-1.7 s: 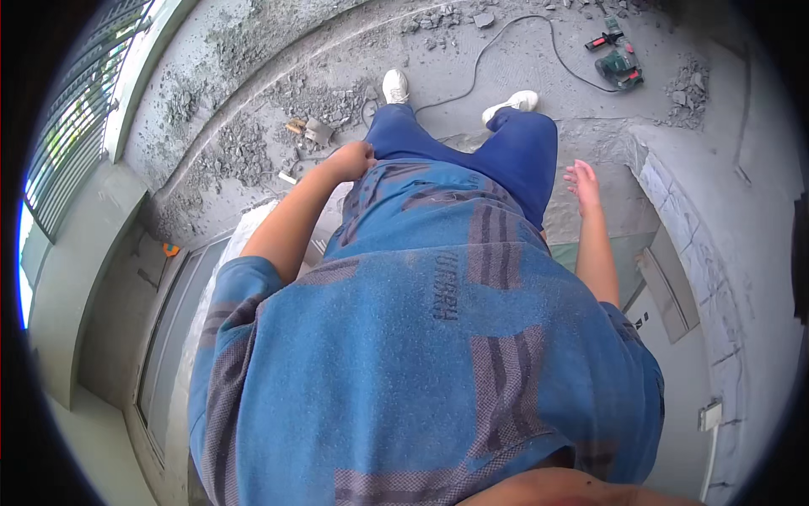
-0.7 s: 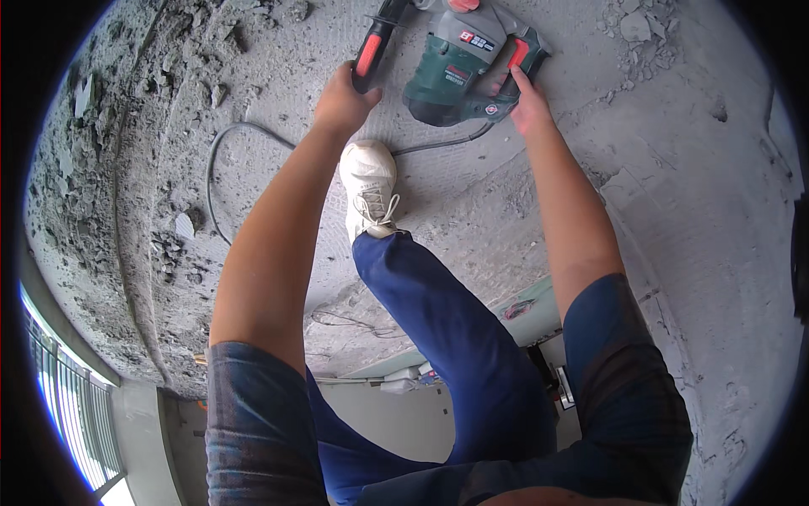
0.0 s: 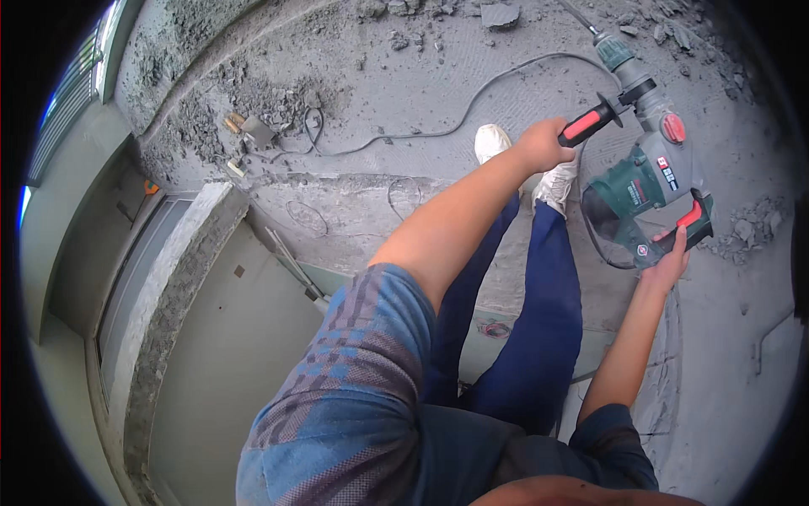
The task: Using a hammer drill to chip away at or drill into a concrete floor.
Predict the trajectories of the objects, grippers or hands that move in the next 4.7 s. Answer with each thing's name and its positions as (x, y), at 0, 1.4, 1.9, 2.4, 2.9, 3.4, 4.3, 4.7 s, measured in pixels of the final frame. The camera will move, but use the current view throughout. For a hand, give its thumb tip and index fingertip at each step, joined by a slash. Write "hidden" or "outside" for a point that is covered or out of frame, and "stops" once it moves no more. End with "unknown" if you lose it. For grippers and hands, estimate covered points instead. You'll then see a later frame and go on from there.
green and gray corded hammer drill: (651, 177) (161, 126) (198, 103) (185, 102) (198, 99) (227, 80) (225, 92) (210, 87)
left hand: (570, 159)/(564, 140) (243, 92)/(258, 90) (261, 82)/(276, 81) (257, 81)/(268, 79) (266, 82)/(278, 78) (296, 67)/(310, 66) (296, 82)/(302, 78) (285, 77)/(291, 76)
right hand: (683, 228)/(677, 229) (161, 148)/(170, 131) (177, 129)/(185, 116) (171, 128)/(177, 116) (176, 124)/(182, 117) (216, 98)/(223, 90) (260, 142)/(266, 125) (224, 115)/(237, 97)

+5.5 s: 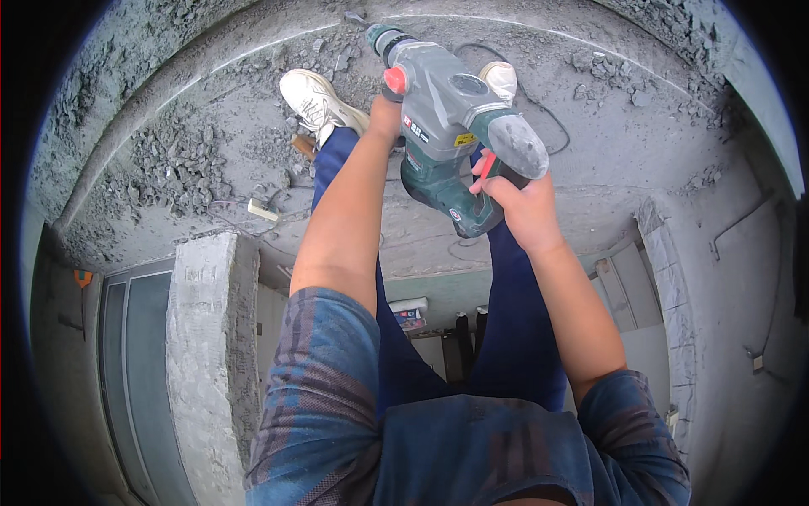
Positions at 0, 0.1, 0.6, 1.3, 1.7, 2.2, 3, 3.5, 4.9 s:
green and gray corded hammer drill: (451, 120) (445, 124) (460, 102) (446, 35) (387, 19) (481, 95) (496, 19) (507, 44) (571, 215)
left hand: (410, 90)/(408, 95) (405, 97)/(400, 97) (413, 70)/(400, 71) outside/(398, 13) (343, 17)/(341, 16) (421, 69)/(403, 65) (441, 21)/(417, 26) (445, 39)/(428, 41) (530, 161)/(503, 144)
right hand: (489, 186)/(486, 154) (487, 190)/(481, 157) (511, 147)/(505, 115) outside outside (567, 114)/(546, 94) outside (569, 45)/(550, 38) (621, 276)/(614, 252)

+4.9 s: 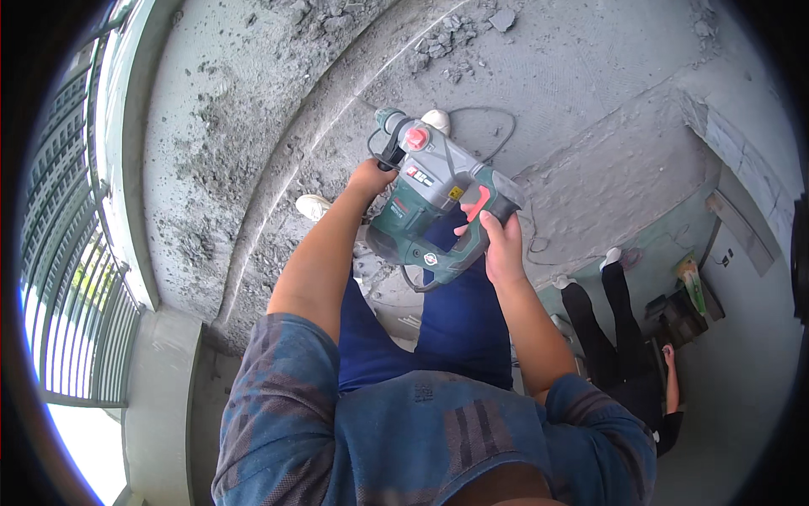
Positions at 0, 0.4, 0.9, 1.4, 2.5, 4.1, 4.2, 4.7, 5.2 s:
green and gray corded hammer drill: (432, 190) (543, 166) (540, 105) (577, 59) (549, 5) (582, 18) (581, 12) (581, 47) (533, 31)
left hand: (398, 173)/(386, 173) (506, 130)/(487, 125) (499, 99)/(492, 102) (528, 50)/(534, 59) (535, 12)/(542, 11) (546, 16)/(556, 19) (543, 12)/(553, 15) (563, 45)/(553, 44) (499, 23)/(493, 28)
right hand: (483, 213)/(482, 193) (600, 225)/(601, 197) (602, 137)/(597, 126) (628, 61)/(622, 56) outside (609, 6)/(605, 3) outside (632, 58)/(628, 53) (596, 49)/(589, 40)

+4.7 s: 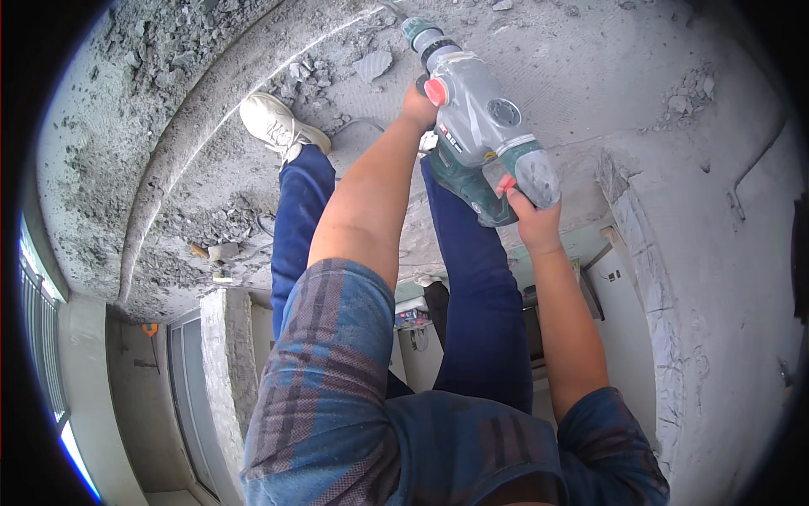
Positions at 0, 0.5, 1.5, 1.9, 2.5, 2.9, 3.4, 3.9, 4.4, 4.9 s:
green and gray corded hammer drill: (478, 124) (405, 109) (514, 62) (453, 12) (492, 86) (502, 28) (421, 0) outside (453, 94) (454, 141)
left hand: (468, 96)/(459, 87) (384, 65)/(378, 64) outside/(440, 4) outside (436, 65)/(417, 64) (450, 25)/(434, 22) outside outside (414, 71)/(398, 69) (434, 110)/(427, 105)
right hand: (524, 192)/(523, 184) (454, 200)/(454, 180) outside unknown

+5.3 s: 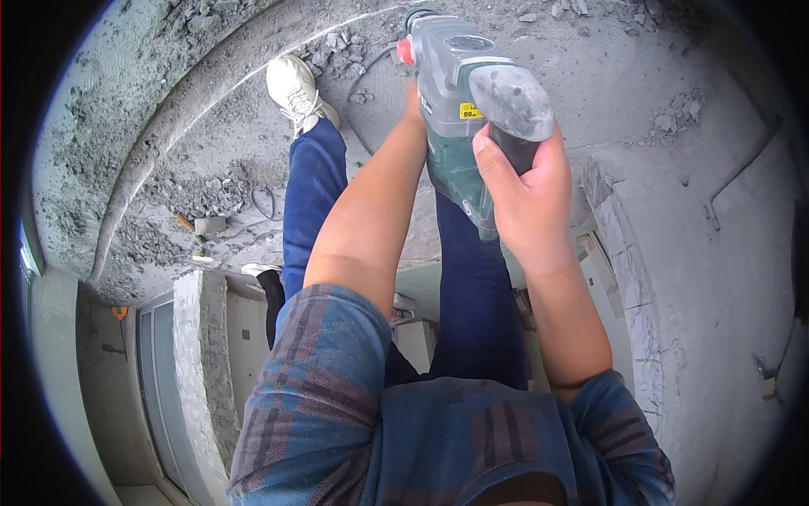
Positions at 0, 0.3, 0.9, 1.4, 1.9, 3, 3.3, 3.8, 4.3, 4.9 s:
green and gray corded hammer drill: (465, 99) (469, 100) (425, 74) (416, 85) (437, 128) (410, 116) (431, 122) (457, 107) (369, 88) (385, 104)
left hand: (436, 70)/(454, 66) (430, 67)/(450, 67) (413, 54)/(436, 54) (409, 66)/(428, 68) (421, 94)/(417, 86) (401, 89)/(412, 90) (412, 93)/(415, 86) (427, 81)/(431, 77) (340, 66)/(358, 58) (358, 82)/(375, 74)
right hand: (476, 145)/(496, 123) (494, 150)/(509, 125) (425, 120)/(453, 96) (402, 146)/(433, 121) (446, 210)/(448, 190) (421, 204)/(433, 181) (443, 204)/(451, 186) (479, 180)/(484, 163) (392, 153)/(403, 132) (395, 172)/(402, 152)

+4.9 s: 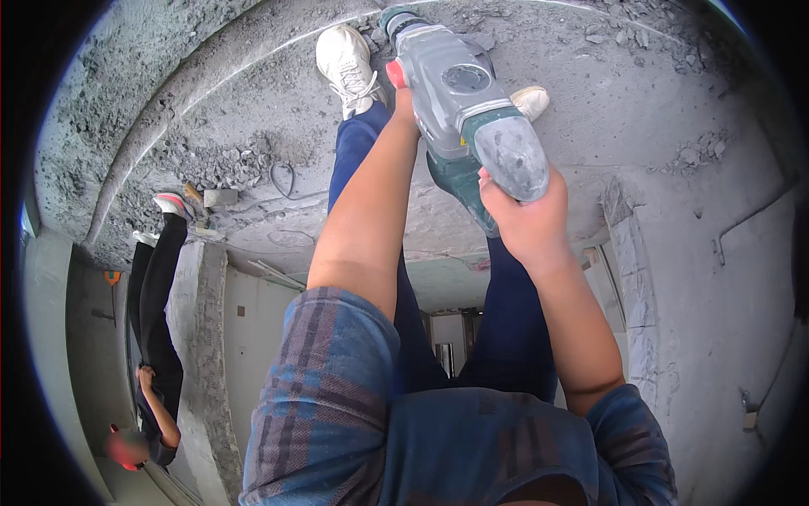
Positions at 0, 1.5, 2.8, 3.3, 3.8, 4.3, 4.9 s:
green and gray corded hammer drill: (459, 104) (405, 123) (357, 129) (372, 129) (395, 133) (386, 112) (386, 114)
left hand: (419, 72)/(436, 67) (385, 78)/(394, 71) (354, 86)/(367, 86) (349, 75)/(353, 73) (363, 81)/(375, 83) (377, 81)/(388, 83) (374, 57)/(378, 59)
right hand: (485, 184)/(492, 163) (406, 196)/(415, 184) (348, 216)/(369, 195) (380, 198)/(386, 183) (396, 204)/(396, 196) (371, 199)/(389, 179) (397, 188)/(402, 181)

